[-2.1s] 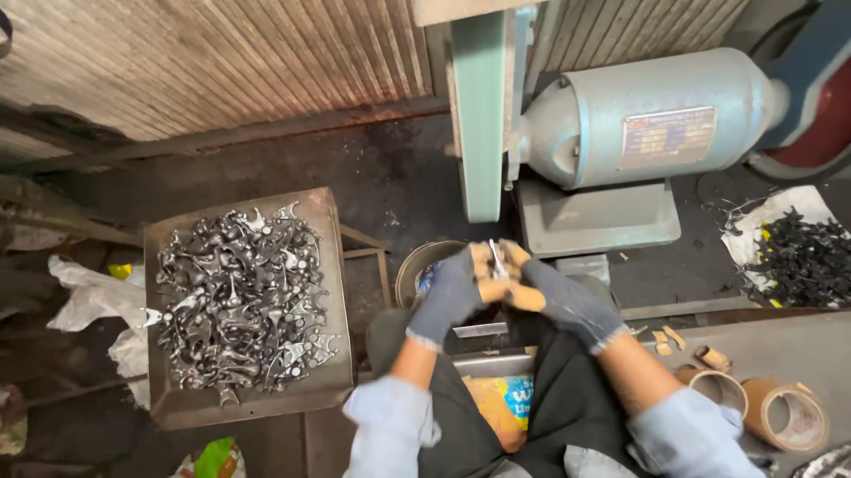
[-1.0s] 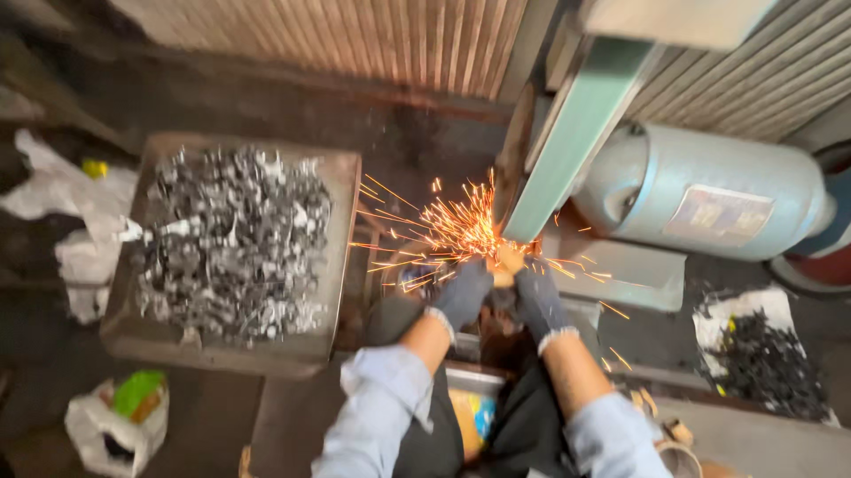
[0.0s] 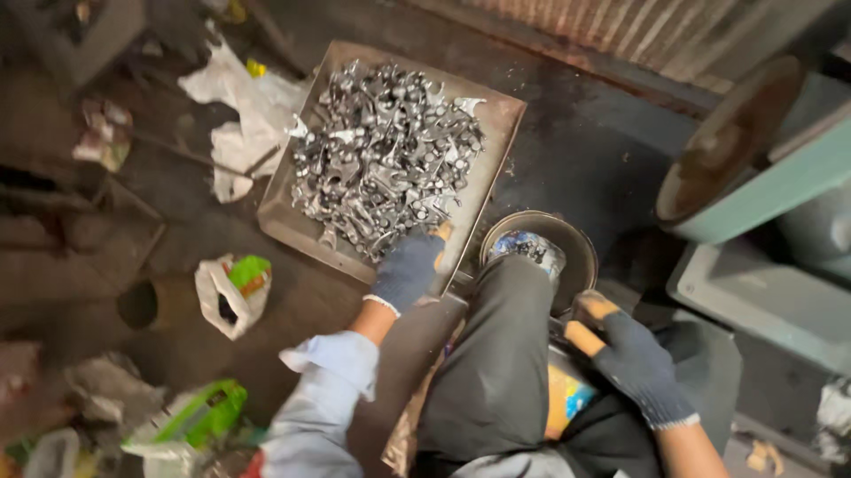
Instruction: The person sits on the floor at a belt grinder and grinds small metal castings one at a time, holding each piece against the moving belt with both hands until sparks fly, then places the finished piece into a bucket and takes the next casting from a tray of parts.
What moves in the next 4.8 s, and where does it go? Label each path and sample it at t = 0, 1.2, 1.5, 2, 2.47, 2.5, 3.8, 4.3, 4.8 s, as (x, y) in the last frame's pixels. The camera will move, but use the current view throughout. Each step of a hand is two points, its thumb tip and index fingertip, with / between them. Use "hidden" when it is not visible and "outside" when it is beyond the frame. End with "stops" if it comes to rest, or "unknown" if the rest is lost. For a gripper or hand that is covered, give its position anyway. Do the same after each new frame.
small forked metal casting: hidden (676, 254) (672, 250) (667, 276) (663, 250) (661, 248) (652, 246) (686, 263) (678, 266)
left hand: (438, 249)/(436, 239) (668, 255)/(671, 254) (665, 251)/(670, 254) (650, 296)/(644, 282) (650, 266)/(653, 252) (652, 268)/(655, 253) (647, 246)/(646, 241) (670, 274)/(666, 259) (674, 286)/(682, 274)
right hand: (572, 328)/(581, 310) (680, 268)/(670, 264) (681, 259)/(666, 253) (667, 290)/(685, 272) (668, 252)/(664, 259) (671, 253)/(668, 259) (663, 252)/(644, 257) (692, 284)/(686, 269) (659, 283)/(661, 255)

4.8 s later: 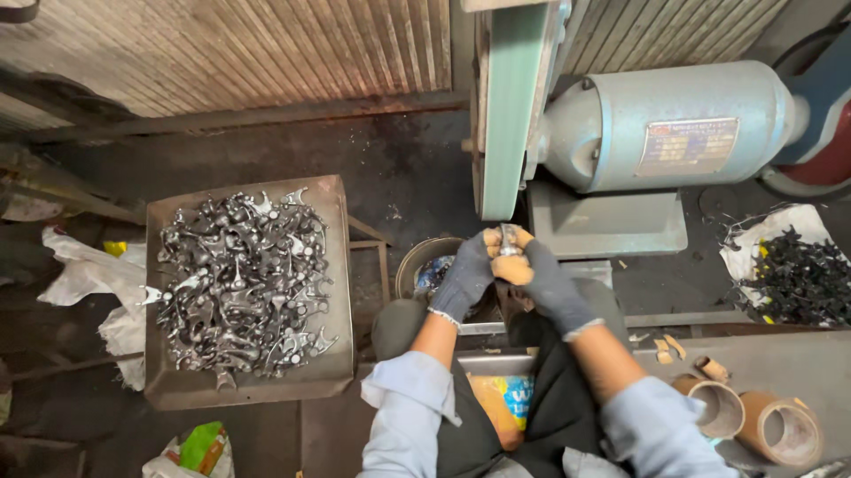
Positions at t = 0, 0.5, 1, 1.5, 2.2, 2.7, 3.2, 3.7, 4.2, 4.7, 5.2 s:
small forked metal casting: (508, 242) (518, 266) (510, 262) (503, 252) (492, 234) (523, 221) hidden hidden hidden hidden hidden
small forked metal casting: hidden hidden hidden hidden hidden hidden hidden (489, 265) (497, 229) (512, 224) (508, 245)
left hand: (515, 259)/(519, 245) (512, 292)/(511, 258) (517, 290)/(523, 268) (498, 258)/(507, 252) (496, 257)/(504, 256) (525, 237)/(524, 235) (338, 322)/(335, 315) (482, 278)/(477, 283) (492, 238)/(496, 232) (510, 232)/(513, 226) (503, 264)/(500, 251)
right hand: (499, 264)/(493, 240) (500, 291)/(517, 235) (520, 279)/(497, 257) (491, 280)/(489, 240) (492, 232)/(486, 245) (542, 212)/(526, 217) (454, 320)/(450, 293) (500, 270)/(480, 270) (503, 242)/(499, 239) (521, 224)/(513, 226) (512, 252)/(520, 228)

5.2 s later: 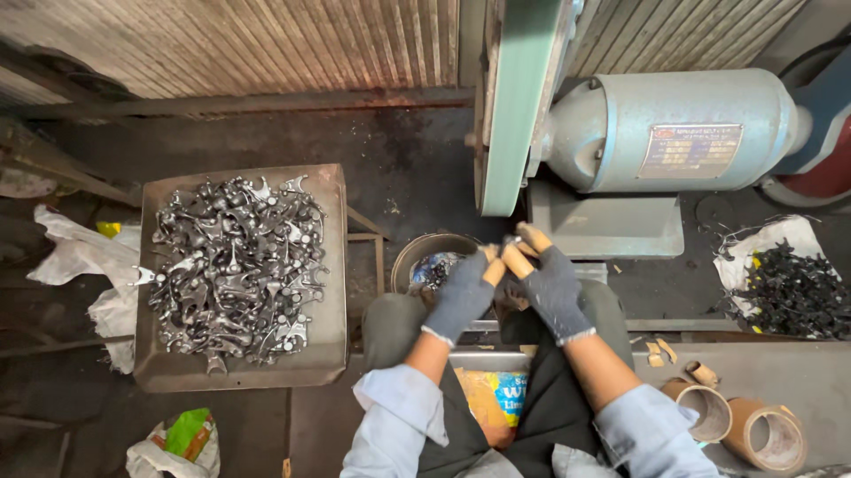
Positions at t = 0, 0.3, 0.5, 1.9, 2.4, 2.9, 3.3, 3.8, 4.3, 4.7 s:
small forked metal casting: (507, 244) (487, 227) (497, 229) (495, 230) (519, 229) (512, 254) (496, 239) (511, 286) (493, 234) (495, 249)
left hand: (501, 264)/(497, 250) (485, 245)/(479, 238) (497, 253)/(496, 238) (491, 233)/(491, 231) (514, 238)/(511, 234) (511, 273)/(519, 255) (499, 237)/(509, 235) (522, 311)/(519, 275) (493, 230)/(505, 233) (510, 290)/(503, 243)
right hand: (510, 251)/(520, 228) (488, 225)/(483, 236) (504, 229)/(508, 232) (501, 230)/(492, 237) (531, 239)/(521, 231) (507, 289)/(499, 244) (490, 259)/(493, 261) (517, 288)/(492, 287) (489, 245)/(487, 254) (501, 257)/(484, 251)

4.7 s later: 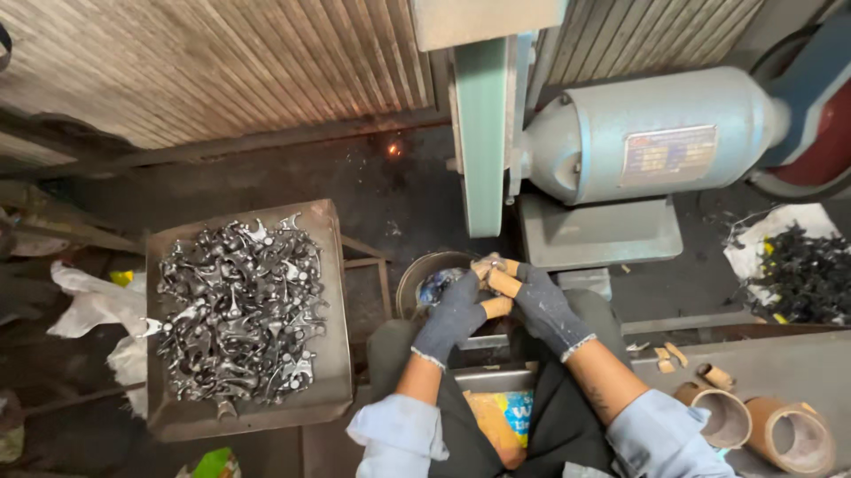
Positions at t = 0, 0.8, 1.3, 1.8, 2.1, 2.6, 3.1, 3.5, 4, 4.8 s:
small forked metal casting: (489, 267) (515, 234) hidden hidden hidden hidden hidden hidden hidden hidden
small forked metal casting: hidden hidden hidden (462, 291) (487, 300) (480, 252) (498, 240) (507, 271) (491, 245) (502, 246)
left hand: (509, 307)/(497, 260) (517, 252)/(527, 261) (347, 319)/(352, 322) (474, 328)/(461, 302) (483, 311)/(472, 312) (481, 262)/(486, 261) (493, 246)/(499, 242) (513, 286)/(499, 261) (491, 263)/(491, 250) (492, 264)/(509, 262)
right hand: (495, 275)/(478, 270) (528, 228)/(522, 233) (505, 278)/(503, 262) (473, 297)/(469, 284) (500, 294)/(485, 312) (490, 250)/(478, 252) (506, 243)/(497, 242) (511, 271)/(522, 241) (490, 243)/(495, 250) (494, 249)/(499, 249)

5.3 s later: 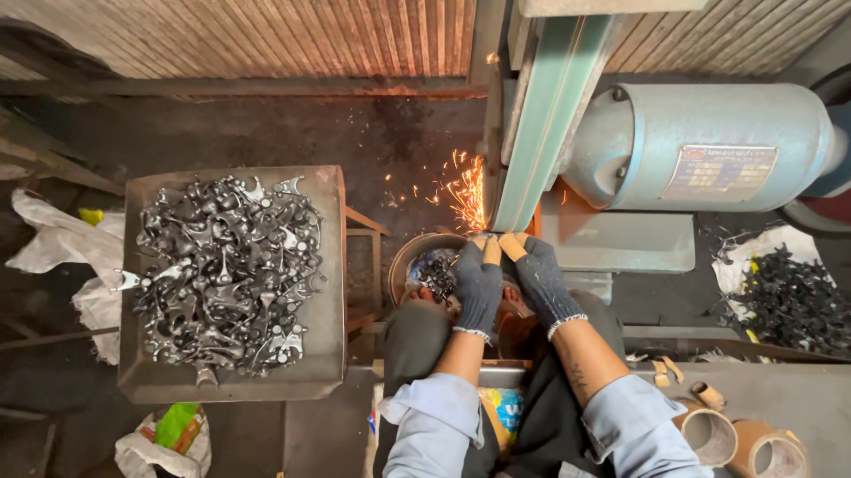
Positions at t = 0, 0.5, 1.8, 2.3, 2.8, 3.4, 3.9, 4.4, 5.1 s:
small forked metal casting: (497, 235) (524, 236) (514, 277) (510, 248) (512, 271) (500, 239) (525, 230) hidden hidden
small forked metal casting: hidden hidden hidden hidden hidden hidden hidden (292, 277) (486, 277)
left hand: (493, 240)/(489, 234) (523, 242)/(518, 237) (509, 302)/(508, 261) (501, 244)/(518, 249) (515, 303)/(518, 264) (512, 266)/(520, 259) (538, 233)/(548, 240) (308, 284)/(302, 270) (484, 289)/(475, 287)
right hand: (507, 238)/(495, 243) (534, 237)/(522, 245) (506, 297)/(513, 270) (502, 278)/(496, 256) (506, 277)/(495, 262) (504, 236)/(500, 245) (542, 211)/(526, 218) (465, 321)/(472, 289) (505, 284)/(485, 275)

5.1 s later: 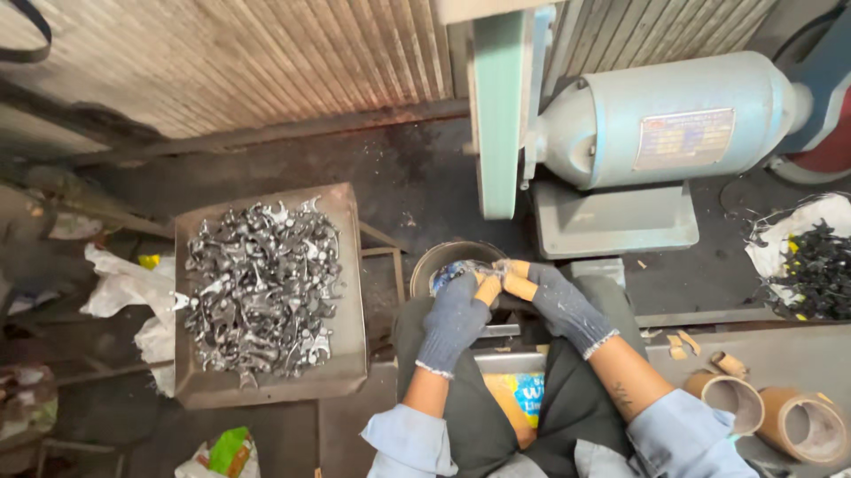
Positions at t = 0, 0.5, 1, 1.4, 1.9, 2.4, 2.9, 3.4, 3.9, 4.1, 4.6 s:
small forked metal casting: (491, 271) (502, 232) (522, 226) (524, 253) (506, 232) (505, 231) (497, 227) (510, 230) (529, 226) (516, 259) (509, 241)
left hand: (489, 281)/(482, 282) (499, 242)/(506, 235) (518, 232)/(522, 225) (524, 274)/(515, 254) (506, 254)/(508, 234) (504, 240)/(499, 231) (496, 234)/(501, 226) (508, 234)/(507, 230) (528, 235)/(524, 231) (519, 284)/(512, 250) (503, 240)/(516, 238)
right hand: (509, 275)/(491, 270) (510, 240)/(503, 239) (526, 227)/(517, 226) (525, 256)/(540, 226) (506, 230)/(511, 236) (515, 227)/(500, 227) (502, 228)/(498, 239) (518, 229)/(512, 243) (542, 232)/(533, 230) (519, 271)/(524, 258) (495, 264)/(491, 243)

